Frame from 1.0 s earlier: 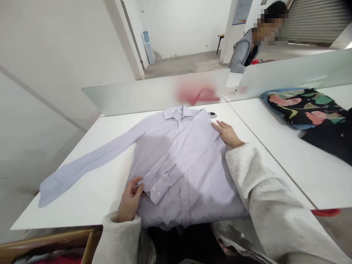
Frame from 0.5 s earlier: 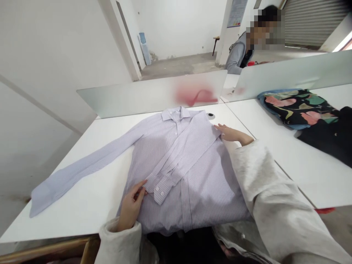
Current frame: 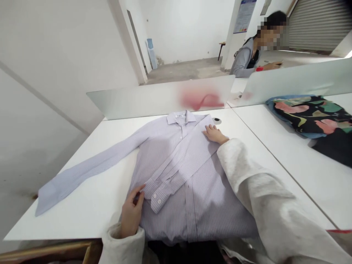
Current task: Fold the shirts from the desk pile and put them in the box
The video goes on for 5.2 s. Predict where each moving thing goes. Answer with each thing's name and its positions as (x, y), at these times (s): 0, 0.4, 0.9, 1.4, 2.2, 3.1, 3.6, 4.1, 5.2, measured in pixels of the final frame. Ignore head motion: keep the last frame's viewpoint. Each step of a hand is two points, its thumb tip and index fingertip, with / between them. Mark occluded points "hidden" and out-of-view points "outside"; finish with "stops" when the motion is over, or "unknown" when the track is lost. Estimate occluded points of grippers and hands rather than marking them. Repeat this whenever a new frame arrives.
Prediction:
left hand: (144, 192)/(144, 187) (145, 191)/(145, 185) (155, 194)/(154, 184) (154, 193)/(151, 181) (155, 191)/(151, 178) (61, 191)/(49, 198) (59, 185)/(46, 194) (73, 148)/(68, 144) (157, 193)/(160, 183)

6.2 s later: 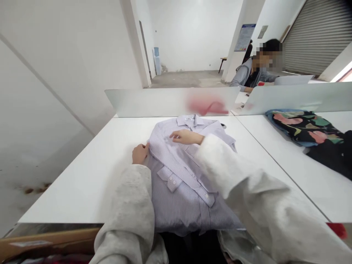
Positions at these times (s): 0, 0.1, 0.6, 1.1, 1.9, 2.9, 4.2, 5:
lavender striped shirt: (190, 169) (186, 169) (189, 175) (186, 177) (188, 169) (193, 169) (199, 170) (198, 172)
left hand: (151, 143)/(148, 141) (151, 143)/(150, 145) (148, 140)/(150, 142) (148, 140)/(148, 140) (152, 143)/(149, 137) (156, 146)/(158, 145) (152, 146)/(153, 141) (138, 233)/(130, 227)
right hand: (173, 140)/(169, 138) (164, 135)/(161, 133) (158, 133)/(160, 132) (159, 122)/(160, 126) (217, 175)/(215, 168) (210, 185)/(212, 171) (219, 197)/(216, 182) (281, 217)/(281, 230)

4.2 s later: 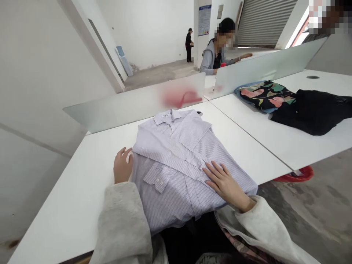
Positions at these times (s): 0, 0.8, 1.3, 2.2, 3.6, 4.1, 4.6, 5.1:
lavender striped shirt: (183, 164) (183, 165) (185, 172) (190, 191) (197, 205) (184, 163) (179, 161) (180, 164)
left hand: (131, 156)/(131, 150) (138, 246)/(130, 243) (140, 235)/(138, 229) outside outside (117, 141)/(119, 141) (140, 139)/(139, 145) (151, 141)/(146, 145)
right hand: (207, 183)/(202, 169) (259, 181)/(262, 192) (253, 195)/(243, 192) (280, 207)/(261, 192) (314, 207)/(289, 196) (234, 110)/(225, 110) (200, 122)/(204, 124) (191, 128)/(195, 128)

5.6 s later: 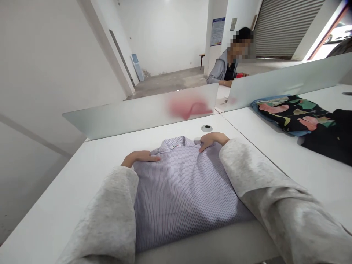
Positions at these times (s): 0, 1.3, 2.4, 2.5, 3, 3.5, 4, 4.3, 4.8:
lavender striped shirt: (184, 191) (181, 187) (181, 185) (182, 184) (181, 181) (181, 182) (179, 179) (175, 181) (172, 190)
left hand: (160, 160)/(150, 165) (138, 157)/(136, 161) (171, 175)/(170, 160) (183, 186)/(181, 170) (184, 187)/(180, 171) (185, 187)/(181, 171) (182, 187)/(181, 172) (180, 193)/(179, 178) (153, 224)/(154, 206)
right hand: (200, 154)/(205, 149) (213, 138)/(213, 139) (192, 150)/(186, 141) (187, 160)/(182, 151) (183, 152)/(180, 143) (176, 147)/(176, 138) (158, 154)/(157, 145) (154, 159)/(155, 150) (177, 197)/(167, 178)

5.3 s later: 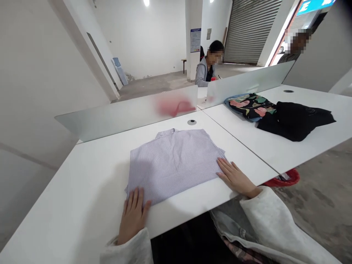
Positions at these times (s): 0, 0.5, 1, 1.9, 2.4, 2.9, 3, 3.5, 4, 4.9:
lavender striped shirt: (175, 165) (174, 163) (178, 162) (181, 166) (183, 167) (181, 167) (179, 167) (164, 180) stops
left hand: (147, 202)/(142, 189) (164, 190)/(156, 177) (144, 197)/(134, 188) (237, 172)/(231, 156) (234, 159)/(231, 150) (208, 151)/(213, 147) (194, 153)/(199, 147) (135, 210)/(132, 201) (139, 206)/(138, 200) (123, 172)/(124, 165)
right hand: (217, 173)/(214, 160) (189, 182)/(185, 168) (214, 168)/(214, 158) (229, 156)/(231, 161) (227, 146)/(215, 149) (212, 130)/(200, 131) (205, 124)/(192, 127) (149, 178)/(149, 167) (168, 195)/(158, 175) (198, 195)/(179, 193)

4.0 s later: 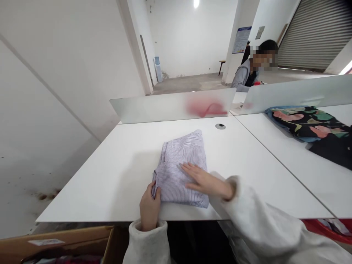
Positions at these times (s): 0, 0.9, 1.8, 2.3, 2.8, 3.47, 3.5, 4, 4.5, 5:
lavender striped shirt: (182, 171) (183, 172) (182, 174) (182, 174) (184, 175) (184, 172) (184, 172) (186, 171) (182, 174) outside
left hand: (157, 188)/(156, 183) (153, 154)/(153, 149) (164, 149)/(161, 143) (173, 160)/(171, 151) (217, 213)/(212, 187) (163, 162)/(162, 164) (159, 160)/(158, 163) (165, 154)/(162, 153) (156, 160)/(155, 153) unknown
right hand: (185, 188)/(179, 167) (214, 201)/(194, 191) (211, 199)/(195, 194) (210, 202)/(195, 193) (191, 164)/(184, 157) (195, 136)/(195, 135) (195, 137)/(195, 137) (189, 141)/(190, 141) (178, 144)/(177, 137) outside

